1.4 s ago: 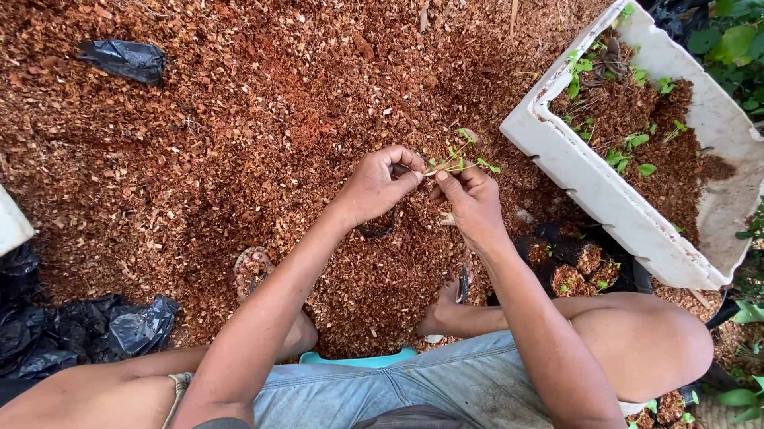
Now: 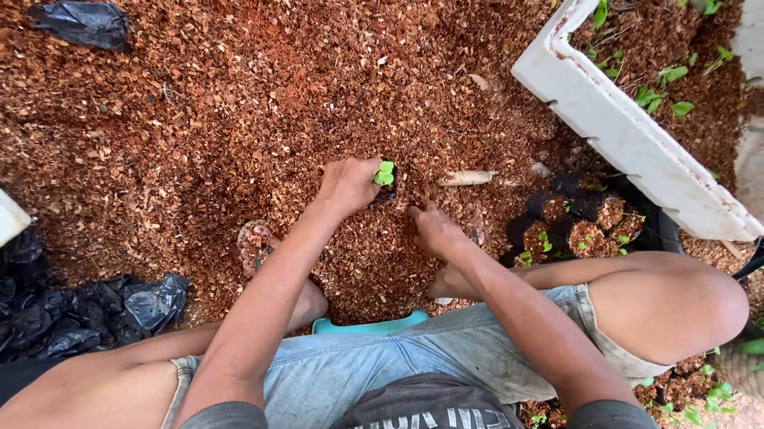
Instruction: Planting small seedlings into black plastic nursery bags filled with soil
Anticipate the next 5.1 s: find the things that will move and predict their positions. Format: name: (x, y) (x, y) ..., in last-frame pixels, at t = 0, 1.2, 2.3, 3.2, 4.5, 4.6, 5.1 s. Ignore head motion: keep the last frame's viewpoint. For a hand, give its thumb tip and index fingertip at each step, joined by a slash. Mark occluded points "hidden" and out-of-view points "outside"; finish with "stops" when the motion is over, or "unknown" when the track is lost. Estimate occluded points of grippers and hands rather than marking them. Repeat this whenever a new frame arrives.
left hand: (375, 179)/(379, 185) (358, 177)/(373, 179) (389, 192)/(386, 192) (369, 169)/(373, 174) (378, 186)/(380, 185) (378, 188)/(379, 184) (369, 186)/(365, 176)
right hand: (412, 238)/(408, 216) (403, 196)/(392, 185) (402, 172)/(397, 164) (391, 185)/(395, 175) (388, 185)/(369, 152) (398, 183)/(376, 142) (386, 197)/(389, 190)

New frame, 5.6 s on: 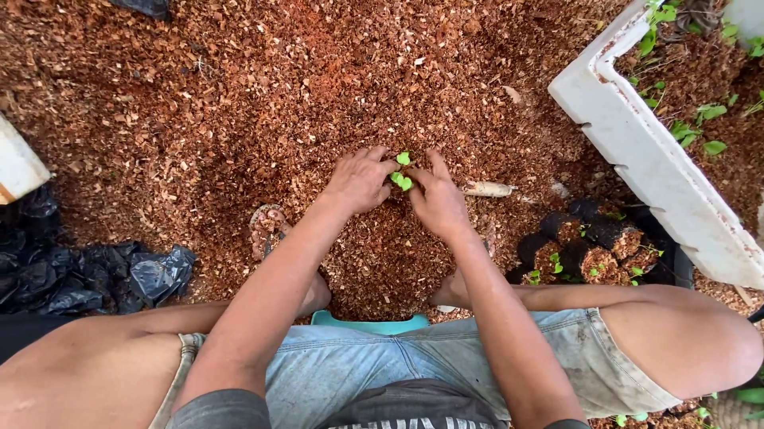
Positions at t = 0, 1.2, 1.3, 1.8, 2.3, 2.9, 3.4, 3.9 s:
right hand: (412, 193)/(408, 177) (417, 198)/(408, 189) (413, 202)/(405, 192) (416, 188)/(410, 179) (414, 195)/(408, 185) (397, 227)/(406, 216) (422, 194)/(422, 180) (417, 185)/(417, 175)

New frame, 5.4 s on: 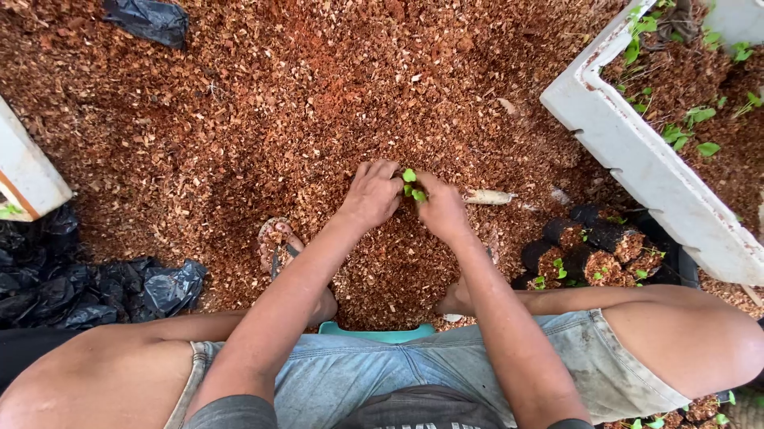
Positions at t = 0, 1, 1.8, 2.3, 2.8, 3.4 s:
left hand: (393, 200)/(397, 195) (397, 202)/(393, 192) (392, 201)/(406, 194) (391, 188)/(404, 176) (392, 206)/(393, 193) (392, 206)/(397, 188)
right hand: (421, 197)/(413, 181) (414, 199)/(420, 174) (435, 182)/(430, 170) (425, 193)/(416, 183) (414, 211)/(410, 196) (422, 193)/(423, 183)

